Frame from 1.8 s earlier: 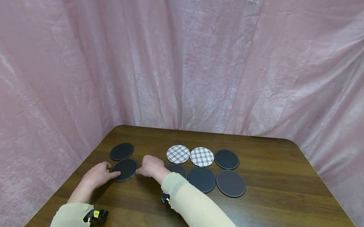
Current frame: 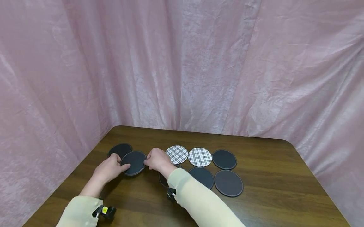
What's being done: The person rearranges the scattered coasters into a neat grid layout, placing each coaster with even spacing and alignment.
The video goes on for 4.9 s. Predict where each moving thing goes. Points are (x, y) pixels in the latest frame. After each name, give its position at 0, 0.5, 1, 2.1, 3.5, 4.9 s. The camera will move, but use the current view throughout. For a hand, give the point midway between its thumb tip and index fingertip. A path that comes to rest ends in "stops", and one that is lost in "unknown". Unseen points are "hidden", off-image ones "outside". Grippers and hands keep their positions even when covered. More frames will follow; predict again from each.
black round coaster: (134, 163) (145, 155) (152, 150) (153, 152) stops
left hand: (123, 163) (136, 155) (142, 150) (146, 152) (146, 152) (121, 146)
right hand: (145, 163) (157, 155) (163, 151) (165, 154) (164, 154) (154, 151)

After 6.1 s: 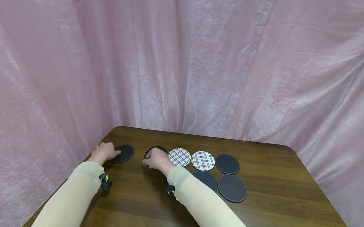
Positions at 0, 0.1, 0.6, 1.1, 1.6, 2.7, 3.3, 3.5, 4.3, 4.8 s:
black round coaster: (122, 153) (122, 153) (122, 157) (122, 161) (127, 163) (141, 161) (147, 169) (147, 172) (147, 176) (148, 176)
left hand: (115, 150) (115, 150) (116, 158) (116, 162) (118, 160) (132, 158) (138, 169) (138, 173) (141, 178) (141, 178)
right hand: (143, 161) (143, 162) (141, 164) (135, 168) (136, 167) (151, 161) (158, 167) (159, 170) stops

